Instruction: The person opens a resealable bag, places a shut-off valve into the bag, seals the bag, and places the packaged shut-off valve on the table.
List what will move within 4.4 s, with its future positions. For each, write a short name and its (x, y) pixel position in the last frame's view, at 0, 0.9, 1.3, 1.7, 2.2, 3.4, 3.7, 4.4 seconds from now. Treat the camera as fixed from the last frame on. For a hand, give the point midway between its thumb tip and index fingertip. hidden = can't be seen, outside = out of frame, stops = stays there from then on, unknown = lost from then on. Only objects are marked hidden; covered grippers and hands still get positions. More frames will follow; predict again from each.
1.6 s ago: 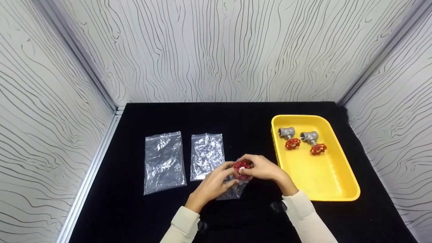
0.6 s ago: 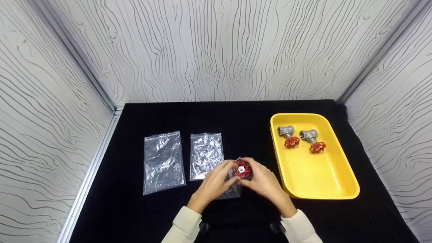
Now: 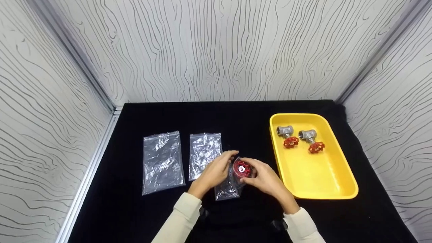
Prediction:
clear resealable bag: (232, 181) (232, 184) (232, 185) (233, 183) (233, 181) (237, 169) stops
left hand: (240, 162) (238, 169) (237, 170) (234, 169) (230, 168) (227, 166) (231, 167) (233, 165)
right hand: (245, 175) (250, 176) (252, 178) (257, 176) (257, 171) (261, 165) (265, 162) (253, 168)

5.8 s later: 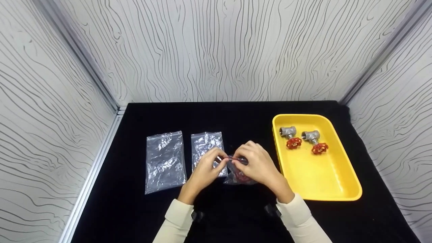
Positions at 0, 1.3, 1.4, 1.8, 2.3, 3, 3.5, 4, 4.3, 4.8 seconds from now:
right hand: (239, 166) (239, 166) (241, 166) (242, 167) (242, 167) (244, 170) (247, 169) (249, 167) (249, 167) (253, 167)

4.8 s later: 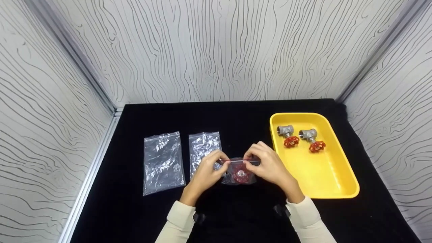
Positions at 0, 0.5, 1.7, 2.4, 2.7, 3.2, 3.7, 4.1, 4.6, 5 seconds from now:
right hand: (251, 167) (253, 166) (258, 165) (263, 164) (265, 164) (258, 164) (255, 163) (253, 165) (255, 163) (257, 164)

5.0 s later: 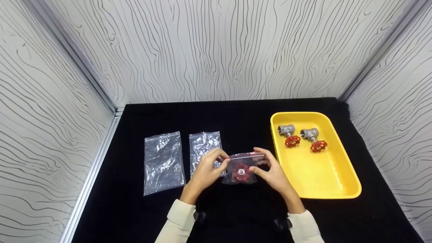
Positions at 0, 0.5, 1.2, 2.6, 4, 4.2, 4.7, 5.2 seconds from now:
shut-off valve with red handwheel: (241, 173) (241, 171) (241, 170) (242, 166) (251, 157) stops
clear resealable bag: (242, 168) (242, 167) (242, 166) (243, 158) (251, 151) stops
left hand: (233, 165) (235, 162) (241, 179) (245, 170) (252, 160) stops
right hand: (257, 164) (248, 175) (248, 176) (252, 170) (262, 161) stops

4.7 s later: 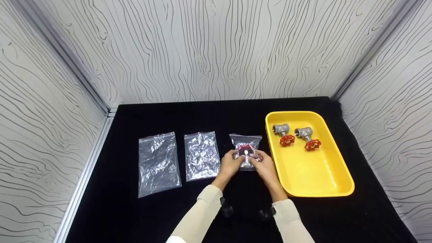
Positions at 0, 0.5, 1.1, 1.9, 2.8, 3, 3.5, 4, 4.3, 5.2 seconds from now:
clear resealable bag: (202, 156) (202, 156) (202, 156) (202, 156) (202, 156) (202, 156) (202, 156) (203, 156) (204, 160) (203, 165)
left hand: (247, 160) (247, 161) (243, 162) (231, 160) (208, 163) (202, 162) (193, 163) (193, 163) (191, 164) (195, 167)
right hand: (257, 160) (258, 162) (259, 162) (258, 158) (241, 163) (237, 162) (231, 164) (227, 166) stops

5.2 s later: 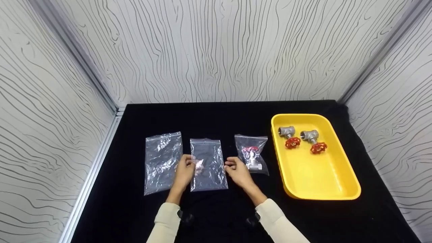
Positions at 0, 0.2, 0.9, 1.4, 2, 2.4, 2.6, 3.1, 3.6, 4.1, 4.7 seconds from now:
clear resealable bag: (208, 165) (209, 163) (213, 163) (217, 162) (223, 161) (226, 161) (226, 162) (224, 163) (229, 160) (227, 154) (228, 153)
left hand: (201, 166) (202, 165) (205, 164) (208, 163) (213, 163) (216, 162) (215, 163) (214, 162) (209, 155) (224, 157) (229, 155)
right hand: (231, 169) (231, 168) (234, 167) (238, 166) (243, 167) (247, 164) (248, 160) (246, 162) (247, 161) (243, 161) (238, 164)

